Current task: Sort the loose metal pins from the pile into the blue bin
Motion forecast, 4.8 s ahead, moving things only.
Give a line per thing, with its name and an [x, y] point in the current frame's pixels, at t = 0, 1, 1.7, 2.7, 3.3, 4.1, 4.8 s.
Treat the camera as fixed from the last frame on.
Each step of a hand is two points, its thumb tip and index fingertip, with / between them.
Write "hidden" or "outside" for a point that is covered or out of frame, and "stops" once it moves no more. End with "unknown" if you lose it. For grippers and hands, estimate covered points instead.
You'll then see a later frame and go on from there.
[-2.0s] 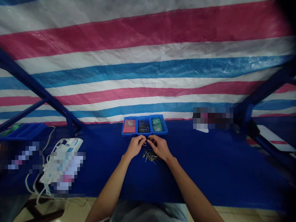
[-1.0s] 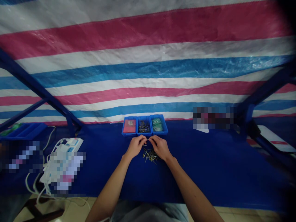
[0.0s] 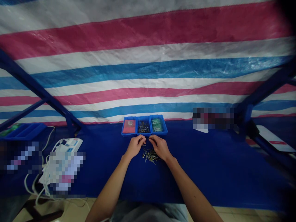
thin metal pin: [144, 145] [144, 145] [143, 144] [147, 139] stops
left hand: [146, 138]/[146, 141] [137, 133]/[138, 133] [142, 136]/[142, 137] [147, 141]/[148, 142] stops

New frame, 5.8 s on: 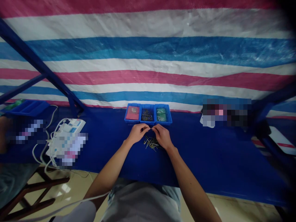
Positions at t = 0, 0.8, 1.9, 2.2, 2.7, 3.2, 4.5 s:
left hand: [150, 128]/[150, 129] [147, 125]/[147, 131] [148, 125]/[146, 132] [148, 125]/[146, 131] [148, 125]/[147, 131] [150, 129]/[150, 129] [146, 124]/[146, 124]

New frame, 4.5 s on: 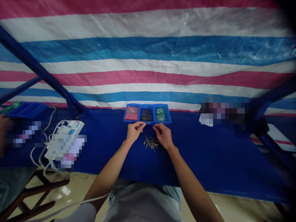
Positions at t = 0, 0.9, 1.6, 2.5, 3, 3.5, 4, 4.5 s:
thin metal pin: [148, 124] [148, 132] stops
left hand: [145, 124]/[145, 124] [146, 132]/[148, 132] [145, 130]/[146, 131] [146, 130]/[148, 130] [149, 130]/[149, 129] [148, 130]/[149, 132] stops

